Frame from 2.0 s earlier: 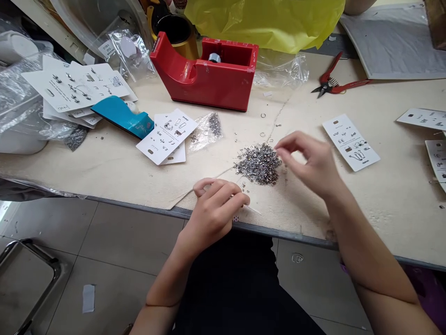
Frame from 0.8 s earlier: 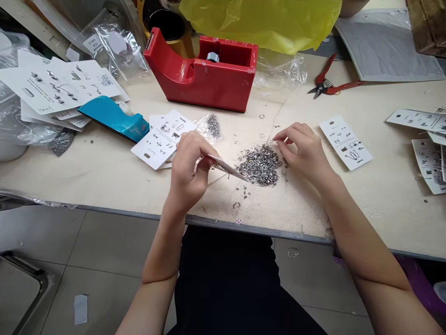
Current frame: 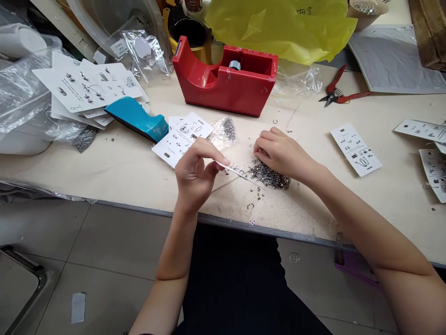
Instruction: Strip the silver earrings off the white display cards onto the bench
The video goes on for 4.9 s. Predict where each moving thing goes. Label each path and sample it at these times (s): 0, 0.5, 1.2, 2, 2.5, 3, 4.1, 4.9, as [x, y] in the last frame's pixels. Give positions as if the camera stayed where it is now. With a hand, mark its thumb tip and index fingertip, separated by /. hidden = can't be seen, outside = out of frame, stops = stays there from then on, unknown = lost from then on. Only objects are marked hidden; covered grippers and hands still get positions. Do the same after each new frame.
white earring display card: [238, 174] [248, 204] [250, 192] [250, 187] [252, 201] [250, 202] [247, 201] [255, 202]
left hand: [230, 159]/[226, 165] [247, 189]/[235, 187] [242, 173]/[236, 177] [240, 168]/[235, 173] [250, 189]/[242, 184] [249, 188]/[241, 186] [251, 189]/[241, 187] [248, 187]/[251, 185]
right hand: [260, 150]/[258, 158] [239, 184]/[244, 182] [270, 144]/[274, 146] [263, 149]/[266, 152] [244, 180]/[249, 177] [245, 181]/[248, 182] [243, 183]/[245, 184] [250, 185]/[253, 187]

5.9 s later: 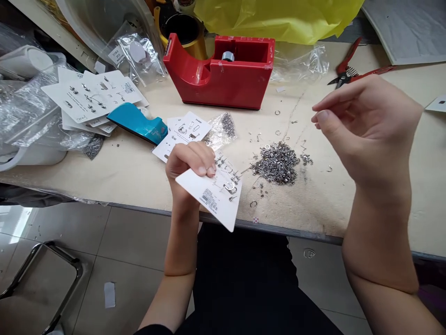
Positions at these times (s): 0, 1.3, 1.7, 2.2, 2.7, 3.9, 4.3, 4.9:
white earring display card: [215, 193] [204, 186] [207, 180] [222, 190] [226, 221] [208, 206] hidden [228, 207]
left hand: [213, 170]/[199, 177] [194, 159]/[186, 167] [199, 155]/[188, 168] [217, 172]/[201, 174] [232, 200]/[230, 196] [248, 200]/[233, 193] [244, 196]/[235, 190] [255, 200]/[241, 195]
right hand: [316, 114]/[314, 112] [305, 130]/[305, 128] [283, 134]/[279, 140] [283, 135]/[286, 142] [244, 191]/[245, 191] [242, 194]/[238, 200] [249, 191]/[255, 185] [252, 197]/[275, 193]

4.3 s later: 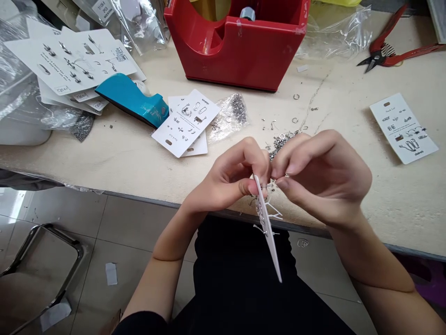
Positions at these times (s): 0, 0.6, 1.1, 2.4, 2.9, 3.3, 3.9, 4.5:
white earring display card: [268, 226] [277, 226] [274, 223] [391, 149] [376, 163] stops
white earring display card: [185, 123] [185, 123] [185, 123] [186, 122] [242, 167] [255, 172] [258, 152] [266, 157]
left hand: [273, 194]/[256, 185] [281, 198]/[262, 191] [287, 193]/[255, 178] [171, 141]/[143, 129] [223, 136]/[215, 139] [211, 141]/[210, 131] [258, 184]/[242, 171] [272, 194]/[247, 174]
right hand: [271, 186]/[287, 181] [272, 193]/[311, 191] [270, 195]/[299, 195] [388, 174]/[411, 166] [369, 180]/[356, 170] [279, 196]/[271, 183] [265, 188]/[271, 178] [263, 190]/[270, 176]

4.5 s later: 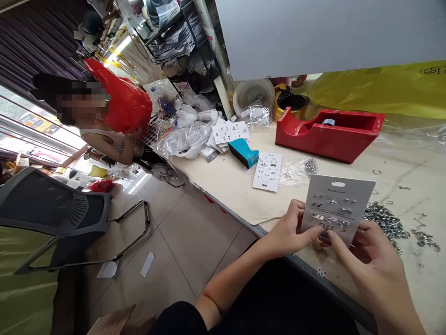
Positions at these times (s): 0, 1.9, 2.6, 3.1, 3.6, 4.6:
white earring display card: [334, 209] [347, 212] [328, 198] [321, 197] [305, 199] [327, 213]
left hand: [334, 238]/[310, 215] [320, 229]/[311, 215] [320, 223]/[309, 210] [304, 218]/[303, 212] [285, 217]/[288, 216] [297, 239]/[288, 214]
right hand: [325, 233]/[336, 227] [334, 229]/[352, 221] [326, 224]/[333, 218] [316, 225]/[329, 223] [308, 229]/[319, 225] [311, 246]/[320, 228]

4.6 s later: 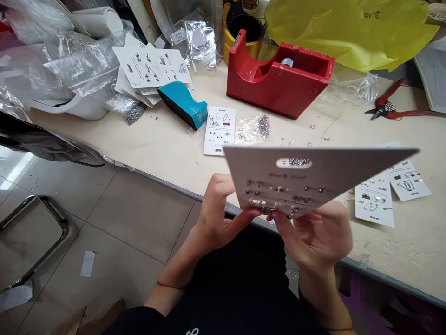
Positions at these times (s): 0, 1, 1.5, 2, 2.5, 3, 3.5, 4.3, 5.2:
white earring display card: [293, 180] [279, 173] [251, 156] [265, 160] [276, 162] [280, 161] [284, 162] [290, 156] [298, 163]
left hand: [259, 212]/[250, 187] [255, 203]/[256, 191] [243, 191]/[236, 180] [244, 187]/[243, 177] [244, 179]/[241, 177] [242, 183]/[242, 190] [252, 178]/[247, 179] [251, 190]/[248, 193] [255, 196]/[258, 190]
right hand: [270, 212]/[287, 198] [280, 184]/[281, 179] [272, 189]/[268, 178] [265, 200]/[264, 188] [262, 203]/[262, 196] [266, 203]/[268, 195] [268, 203]/[269, 194] [275, 199]/[283, 196] [284, 200]/[286, 194]

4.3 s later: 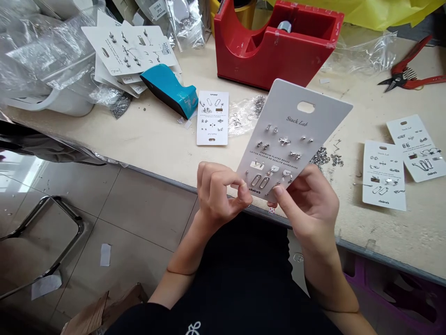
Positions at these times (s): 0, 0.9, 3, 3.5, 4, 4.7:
white earring display card: [287, 140] [296, 146] [316, 266] [317, 268] [306, 264] [259, 142]
left hand: [245, 180]/[241, 184] [250, 186]/[252, 179] [272, 218]/[262, 207] unknown
right hand: [272, 188]/[279, 184] [282, 189]/[283, 182] [336, 229]/[305, 219] [328, 229]/[304, 221] [314, 221]/[293, 216] [431, 83]/[427, 73]

